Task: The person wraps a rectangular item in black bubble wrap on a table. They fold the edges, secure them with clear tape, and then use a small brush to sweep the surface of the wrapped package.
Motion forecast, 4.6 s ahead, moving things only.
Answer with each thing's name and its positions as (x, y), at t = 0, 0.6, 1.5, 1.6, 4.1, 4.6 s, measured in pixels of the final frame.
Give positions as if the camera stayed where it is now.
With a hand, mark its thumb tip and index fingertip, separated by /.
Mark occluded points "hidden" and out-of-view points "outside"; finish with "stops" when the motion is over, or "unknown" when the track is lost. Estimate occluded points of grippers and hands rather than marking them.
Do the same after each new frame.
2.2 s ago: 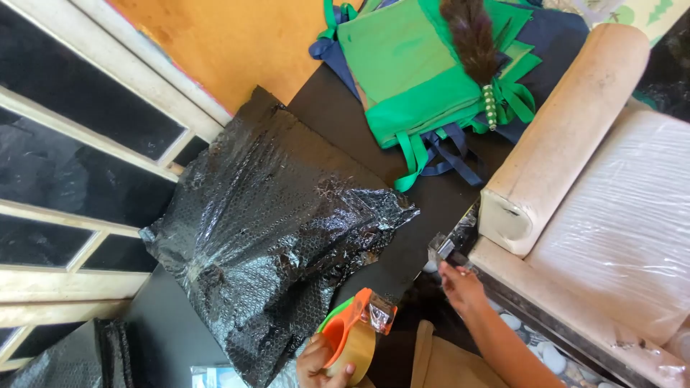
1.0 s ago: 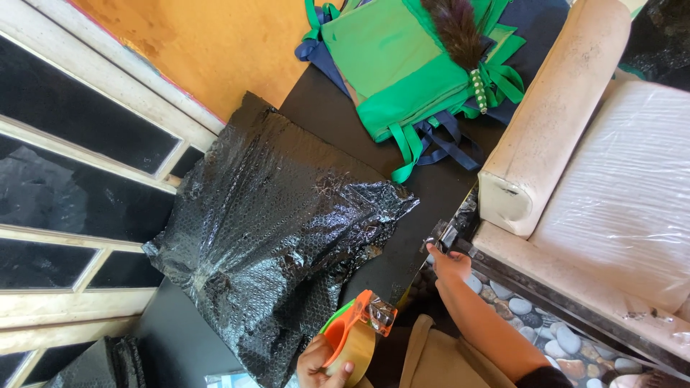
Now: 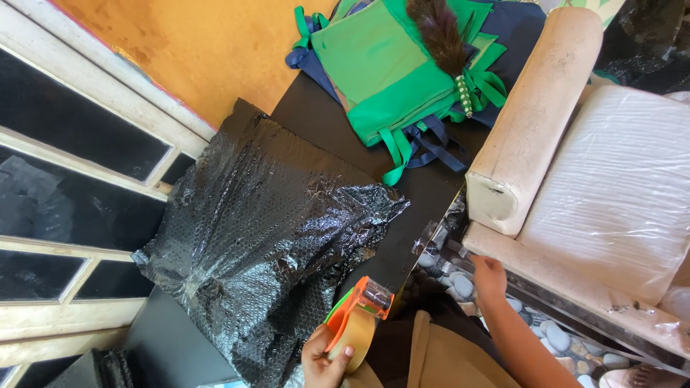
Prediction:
orange tape dispenser with tape roll: (354, 324) (373, 309) (365, 323) (365, 323) outside (359, 364)
strip of clear tape: hidden hidden (396, 292) (397, 288) (409, 272) (409, 272)
left hand: (352, 345)/(344, 351) (380, 333)/(359, 339) (373, 353)/(354, 355) (373, 351)/(356, 353) outside outside
right hand: (474, 256)/(477, 260) (399, 286)/(403, 284) (399, 292)/(415, 291) (401, 288)/(415, 289) (423, 288)/(424, 301) (381, 334)/(383, 326)

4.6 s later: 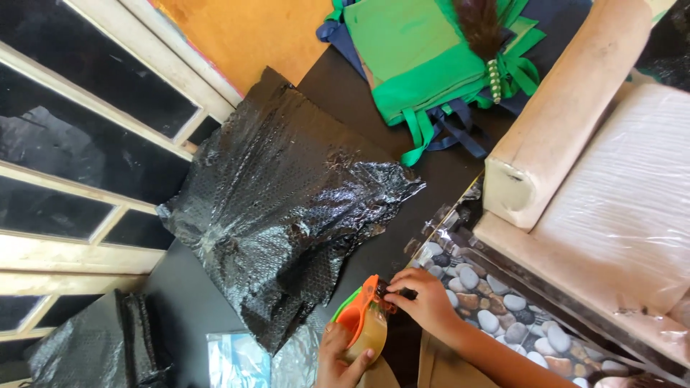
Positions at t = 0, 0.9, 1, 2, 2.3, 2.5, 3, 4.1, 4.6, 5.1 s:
orange tape dispenser with tape roll: (363, 321) (354, 325) (346, 325) (322, 341) (322, 339) (320, 337) (317, 333) (348, 322) (364, 311) (370, 306)
strip of clear tape: hidden (376, 300) (371, 302) (363, 302) (363, 300) (370, 297) (407, 264) (402, 271) stops
left hand: (374, 347)/(354, 351) (363, 346)/(343, 354) (356, 347)/(334, 355) (324, 366)/(318, 354) (324, 364)/(316, 352) (320, 369)/(308, 359) (314, 361)/(299, 358) (345, 348)/(329, 347) (370, 338)/(346, 337) (377, 327)/(347, 330)
right hand: (386, 298)/(389, 291) (374, 298)/(390, 295) (371, 293)/(385, 291) (360, 304)/(367, 299) (362, 295)/(372, 296) (369, 302)/(378, 299) (408, 264)/(423, 280) (389, 306)/(395, 288) (399, 290)/(403, 289) (406, 286)/(410, 288)

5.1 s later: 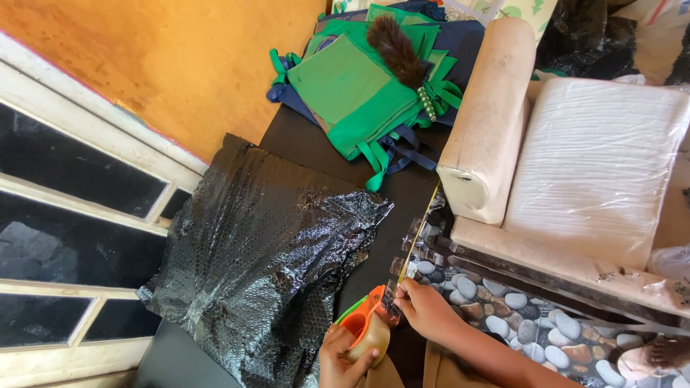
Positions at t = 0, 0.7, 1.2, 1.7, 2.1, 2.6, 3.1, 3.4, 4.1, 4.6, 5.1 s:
orange tape dispenser with tape roll: (367, 328) (368, 325) (375, 332) (368, 335) (353, 336) (327, 354) (315, 377) (317, 381) (348, 364) (395, 347) (397, 347)
strip of clear tape: hidden (392, 295) (401, 290) (393, 300) (396, 293) (390, 308) (385, 313) stops
left hand: (377, 345)/(350, 357) (372, 358)/(355, 360) (369, 359)/(350, 365) (370, 358)/(348, 368) (351, 362)/(331, 375) (317, 376)/outside outside outside (346, 387)/outside (407, 374)/(388, 378) (411, 366)/(386, 379)
right hand: (396, 299)/(401, 301) (399, 292)/(415, 294) (401, 280)/(415, 277) (392, 310)/(396, 301) (404, 292)/(416, 294) (392, 310)/(394, 307) (381, 314)/(395, 320) (380, 312)/(400, 315) (393, 310)/(400, 303) (415, 322)/(418, 318) (420, 314)/(424, 318)

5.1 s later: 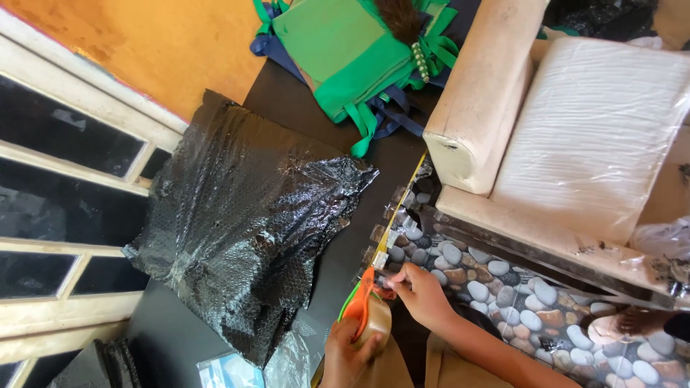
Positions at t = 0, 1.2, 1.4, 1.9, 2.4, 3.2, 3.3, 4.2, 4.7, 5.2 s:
orange tape dispenser with tape roll: (367, 311) (357, 323) (354, 324) (350, 327) (302, 330) (207, 373) (203, 372) (223, 364) stops
black bubble-wrapped package: (248, 220) (248, 220) (248, 220) (248, 220) (248, 220) (248, 220) (248, 220) (248, 220) (236, 211) (235, 207)
strip of clear tape: (384, 281) (384, 285) (383, 285) (372, 297) (364, 289) (349, 298) stops
left hand: (377, 330)/(353, 341) (340, 341)/(328, 354) (335, 342)/(323, 354) (330, 353)/(326, 358) (287, 367)/(281, 351) (184, 385)/(198, 385) (187, 381)/outside (267, 307)/(257, 294) (295, 276)/(287, 256) (295, 269)/(291, 251)
right hand: (390, 282)/(394, 286) (389, 270)/(405, 266) (383, 271)/(399, 268) (368, 291)/(377, 284) (367, 288)/(381, 293) (341, 297)/(359, 312) (341, 297)/(359, 313) (368, 276)/(370, 273) (300, 264)/(295, 247) (320, 258)/(313, 255)

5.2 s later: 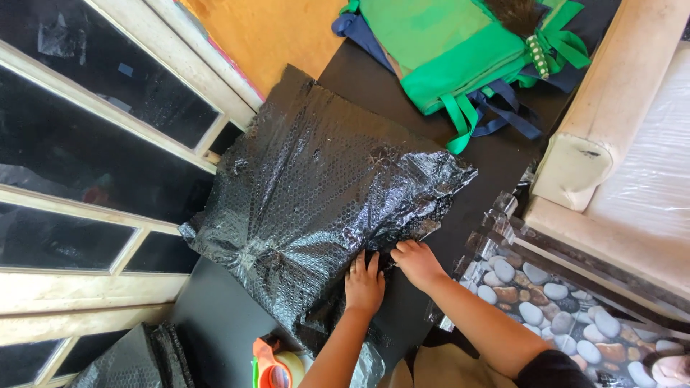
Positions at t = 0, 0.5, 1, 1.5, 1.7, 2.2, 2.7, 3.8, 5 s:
black bubble-wrapped package: (321, 199) (338, 207) (349, 207) (357, 202) (351, 202) (356, 211) (350, 211) stops
left hand: (381, 275)/(376, 254) (350, 263)/(352, 253) (236, 225)/(221, 224) (264, 176)/(261, 181) (265, 174)/(266, 182) (265, 195)/(266, 196) (242, 198)/(228, 200) (428, 288)/(421, 268) (414, 283)/(414, 282)
right hand: (406, 265)/(399, 262) (431, 264)/(425, 253) (409, 263)/(403, 257) (385, 254)/(397, 259) (385, 254)/(405, 261) (377, 271)/(405, 270) (401, 256)/(433, 238) (439, 239)/(438, 228) (433, 247)/(417, 242)

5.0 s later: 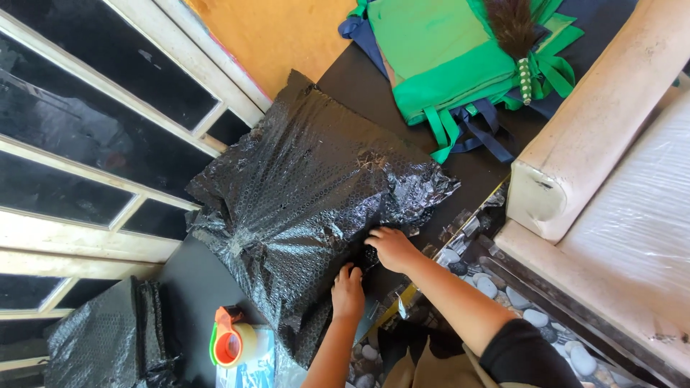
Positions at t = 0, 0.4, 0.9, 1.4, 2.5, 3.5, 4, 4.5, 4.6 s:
black bubble-wrapped package: (310, 207) (312, 204) (308, 205) (309, 201) (310, 197) (305, 194) stops
strip of clear tape: hidden hidden hidden hidden (476, 223) (348, 223) stops
left hand: (358, 280)/(359, 278) (377, 282)/(352, 256) (376, 285)/(345, 254) (357, 273)/(350, 258) (345, 231)/(351, 220) (341, 230)/(343, 218) (349, 234)/(343, 219) (338, 221)/(343, 218) (338, 222)/(343, 218)
right hand: (378, 250)/(366, 242) (378, 275)/(362, 235) (372, 236)/(361, 236) (356, 224)/(360, 225) (475, 221)/(478, 216) (344, 229)/(348, 215) (346, 229)/(348, 215) (353, 228)/(366, 224) (352, 228)/(367, 228)

